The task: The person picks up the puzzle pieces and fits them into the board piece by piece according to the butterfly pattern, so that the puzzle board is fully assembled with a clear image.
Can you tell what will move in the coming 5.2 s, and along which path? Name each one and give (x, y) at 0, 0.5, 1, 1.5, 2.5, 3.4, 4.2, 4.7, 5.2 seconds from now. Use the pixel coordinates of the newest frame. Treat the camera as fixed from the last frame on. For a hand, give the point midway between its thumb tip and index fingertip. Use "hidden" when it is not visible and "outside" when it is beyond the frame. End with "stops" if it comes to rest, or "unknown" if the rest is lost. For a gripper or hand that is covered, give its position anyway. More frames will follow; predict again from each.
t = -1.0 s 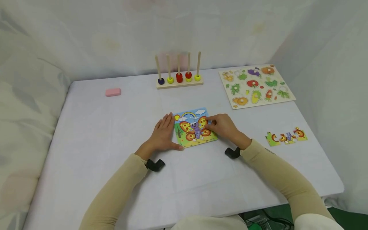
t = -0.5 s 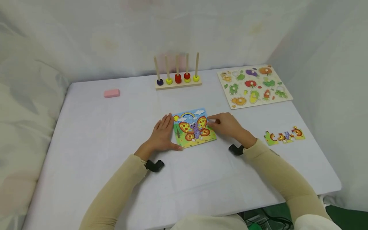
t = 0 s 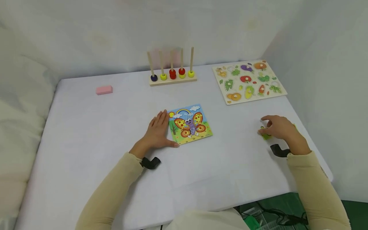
green puzzle piece with orange wing: (265, 134) (265, 132) (263, 131) (238, 123) (183, 132) stops
puzzle piece with purple butterfly body: (281, 132) (281, 132) (281, 132) (281, 132) (281, 132) (281, 132) (281, 132) (280, 131) (273, 133)
right hand: (256, 126) (263, 135) (261, 133) (234, 123) (181, 134) (177, 136) (238, 119) (276, 133) (276, 130)

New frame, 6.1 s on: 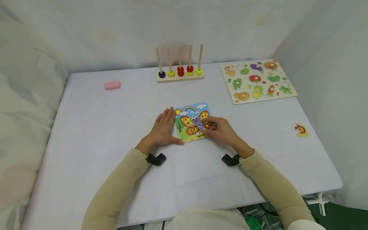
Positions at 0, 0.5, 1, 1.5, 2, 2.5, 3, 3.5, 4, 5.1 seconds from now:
yellow puzzle piece with orange wing: (301, 130) (301, 130) (301, 130) (301, 130) (301, 130) (301, 130) (304, 129) (293, 124) (230, 121) (213, 125)
right hand: (198, 128) (195, 129) (195, 130) (194, 131) (198, 129) (294, 123) (302, 133) (292, 121) (225, 118) (208, 126)

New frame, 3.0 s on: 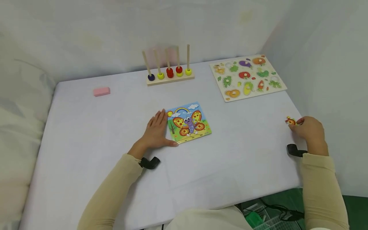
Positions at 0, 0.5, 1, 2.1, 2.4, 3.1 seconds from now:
yellow puzzle piece with orange wing: (292, 122) (280, 118) (216, 119) (201, 124) (202, 125) hidden
right hand: (293, 127) (282, 115) (216, 117) (199, 125) (199, 127) unknown

